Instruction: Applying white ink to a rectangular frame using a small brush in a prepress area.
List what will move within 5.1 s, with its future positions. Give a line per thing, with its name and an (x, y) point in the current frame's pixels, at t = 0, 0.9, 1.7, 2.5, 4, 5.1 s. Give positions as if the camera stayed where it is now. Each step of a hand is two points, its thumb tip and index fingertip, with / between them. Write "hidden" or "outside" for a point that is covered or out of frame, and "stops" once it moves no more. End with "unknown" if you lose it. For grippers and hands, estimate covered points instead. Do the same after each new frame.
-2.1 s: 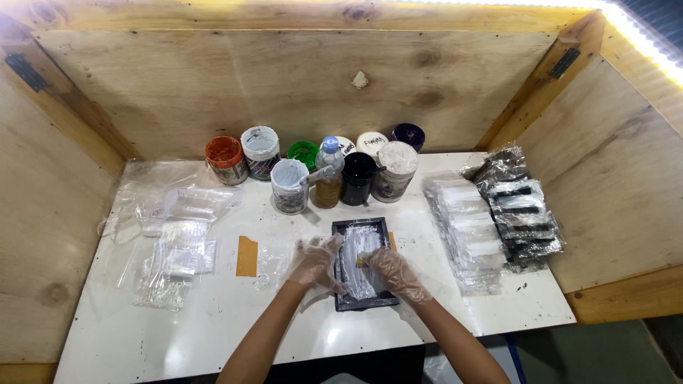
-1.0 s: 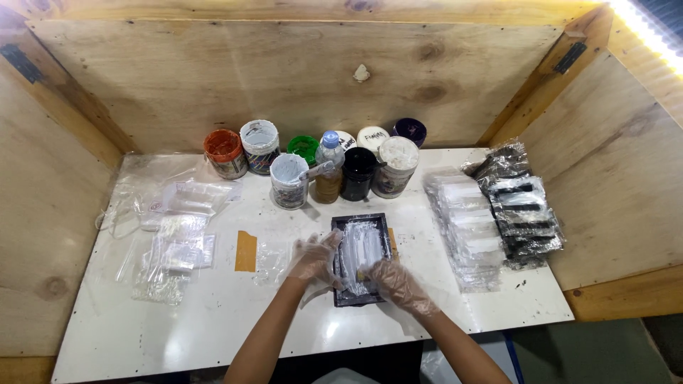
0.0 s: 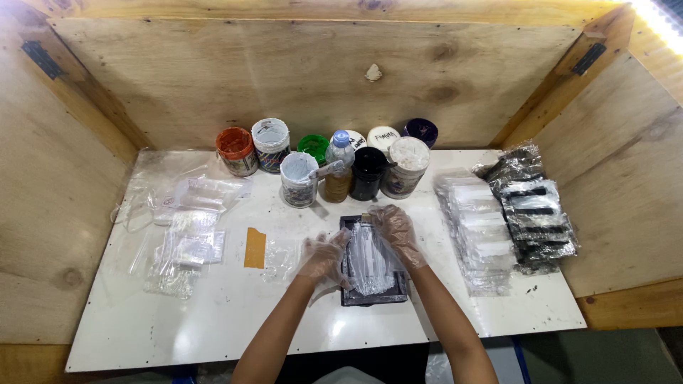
black rectangular screen-printing frame: (371, 259) (369, 259) (373, 256) (391, 253) (340, 254) (340, 254)
small yellowish ink squeegee: (368, 219) (386, 204) (386, 204) (386, 204) (334, 209) (341, 268)
left hand: (351, 290)/(350, 233) (347, 291)/(341, 243) (331, 273)/(328, 245) (322, 268)/(311, 241) (328, 283)/(306, 249) (323, 287)/(317, 244)
right hand: (369, 219)/(383, 213) (394, 257)/(400, 252) (400, 252)/(403, 258) (418, 251)/(422, 263) (344, 214)/(346, 200) (365, 263)/(357, 259)

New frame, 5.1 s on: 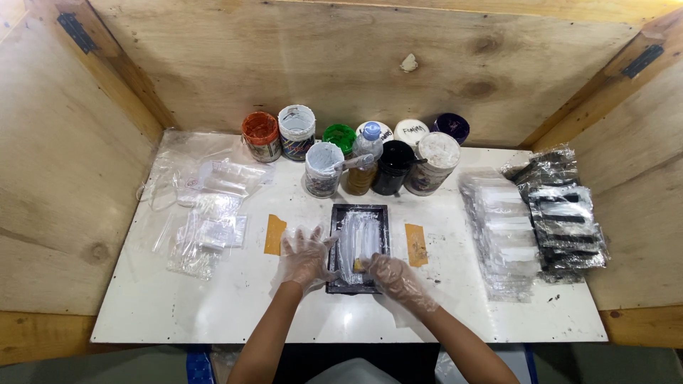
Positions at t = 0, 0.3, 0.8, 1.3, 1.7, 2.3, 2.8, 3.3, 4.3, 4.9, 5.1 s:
black rectangular screen-printing frame: (357, 249) (357, 249) (357, 249) (357, 249) (357, 249) (357, 249) (357, 249) (359, 249) (305, 251) (332, 253) (333, 253)
small yellowish ink squeegee: (361, 265) (362, 259) (359, 238) (360, 268) (363, 259) (357, 213) (335, 211) stops
left hand: (340, 280)/(335, 237) (341, 278)/(335, 235) (338, 280)/(336, 235) (339, 278)/(335, 236) (338, 277)/(334, 237) (339, 283)/(334, 237) (343, 270)/(333, 238) (345, 272)/(333, 273) (287, 278)/(277, 273) (292, 284)/(312, 266) (293, 280)/(311, 266)
right hand: (382, 259)/(373, 254) (381, 254)/(382, 245) (374, 243)/(375, 239) (375, 265)/(380, 264) (370, 252)/(380, 254) (372, 204)/(378, 207) (413, 237)/(403, 235) (400, 250)/(398, 250) (404, 248)/(400, 245) (396, 256)/(407, 247) (405, 249)/(404, 239)

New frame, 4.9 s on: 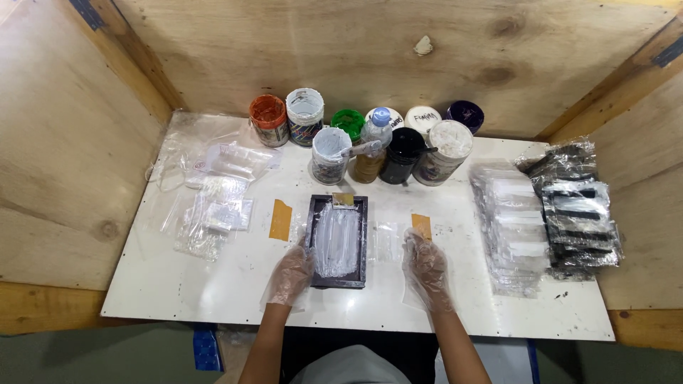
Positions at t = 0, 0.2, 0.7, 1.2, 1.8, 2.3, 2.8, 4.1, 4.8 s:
small yellowish ink squeegee: (343, 199) (343, 199) (343, 199) (343, 199) (332, 221) (334, 260) (316, 233) (333, 225) (337, 260)
left hand: (297, 270)/(317, 253) (297, 266)/(316, 253) (317, 259)/(315, 253) (303, 251)/(317, 241) (313, 254)/(317, 242) (317, 243)/(318, 237) (315, 254)/(316, 249) (312, 256)/(316, 235) (315, 253)/(316, 233)
right hand: (401, 247)/(413, 238) (410, 240)/(410, 230) (414, 231)/(411, 229) (350, 206)/(351, 186) (343, 225)/(350, 222) (361, 260)/(354, 247) (330, 233)/(342, 248) (357, 220)/(352, 215) (359, 259)/(350, 248)

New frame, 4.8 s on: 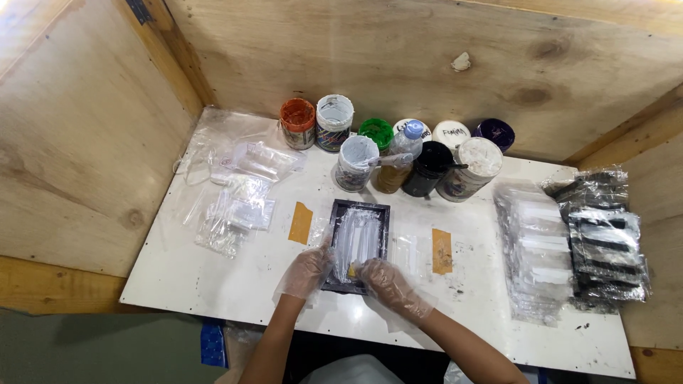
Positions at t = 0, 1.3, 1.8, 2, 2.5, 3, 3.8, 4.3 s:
black rectangular screen-printing frame: (355, 246) (355, 246) (355, 246) (355, 246) (355, 246) (354, 249) (346, 241) (289, 236)
small yellowish ink squeegee: (355, 271) (350, 269) (366, 212) stops
left hand: (330, 260)/(332, 239) (329, 259)/(331, 244) (326, 264)/(329, 248) (326, 263)/(329, 251) (321, 264)/(328, 252) (336, 263)/(333, 239) (317, 261)/(319, 255) (265, 251)/(256, 242)
right hand: (373, 270)/(365, 258) (361, 281)/(361, 277) (361, 214)/(363, 208) (363, 207)/(365, 202) (412, 208)/(405, 204) (431, 249)/(421, 260) (428, 240)/(429, 255) (420, 256)/(428, 253)

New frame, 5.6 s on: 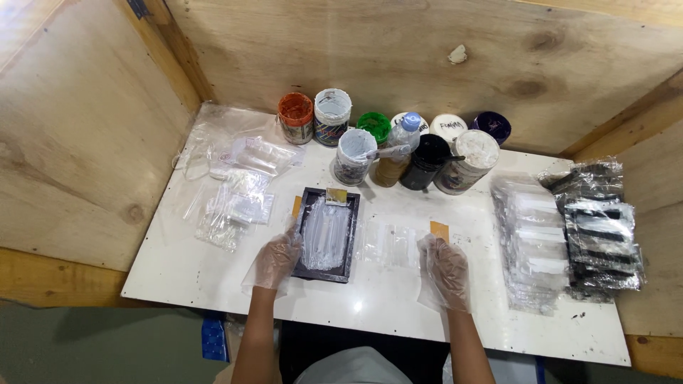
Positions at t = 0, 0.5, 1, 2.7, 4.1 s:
small yellowish ink squeegee: (336, 196) (336, 196) (320, 203) (315, 252) (320, 249)
left hand: (302, 243)/(293, 245) (279, 253)/(272, 240) (300, 246)/(293, 249) (296, 242)/(295, 248) (290, 236)/(289, 239)
right hand: (422, 244)/(425, 249) (353, 210)/(355, 202) (337, 204)/(344, 206) (336, 253)/(333, 247) (335, 255)/(333, 252)

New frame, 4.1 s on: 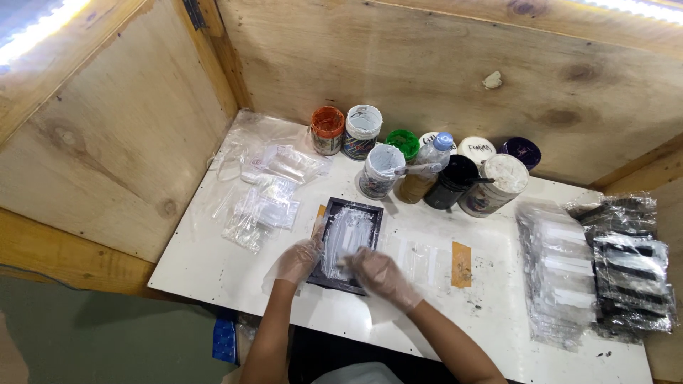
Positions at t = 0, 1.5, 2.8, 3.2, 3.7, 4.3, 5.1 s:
black rectangular screen-printing frame: (347, 245) (344, 243) (278, 237) (284, 241) (289, 242) stops
small yellowish ink squeegee: (345, 261) (303, 202) stops
left hand: (313, 246)/(312, 249) (293, 245)/(294, 232) (253, 254)/(247, 250) (259, 252)/(253, 245) (249, 253)/(241, 247) (340, 221)/(334, 215) (346, 216)/(344, 218)
right hand: (356, 269)/(354, 265) (454, 254)/(452, 255) (442, 254)/(444, 263) (438, 253)/(444, 242) (438, 251)/(438, 235) (459, 251)/(454, 244) (473, 254)/(471, 251)

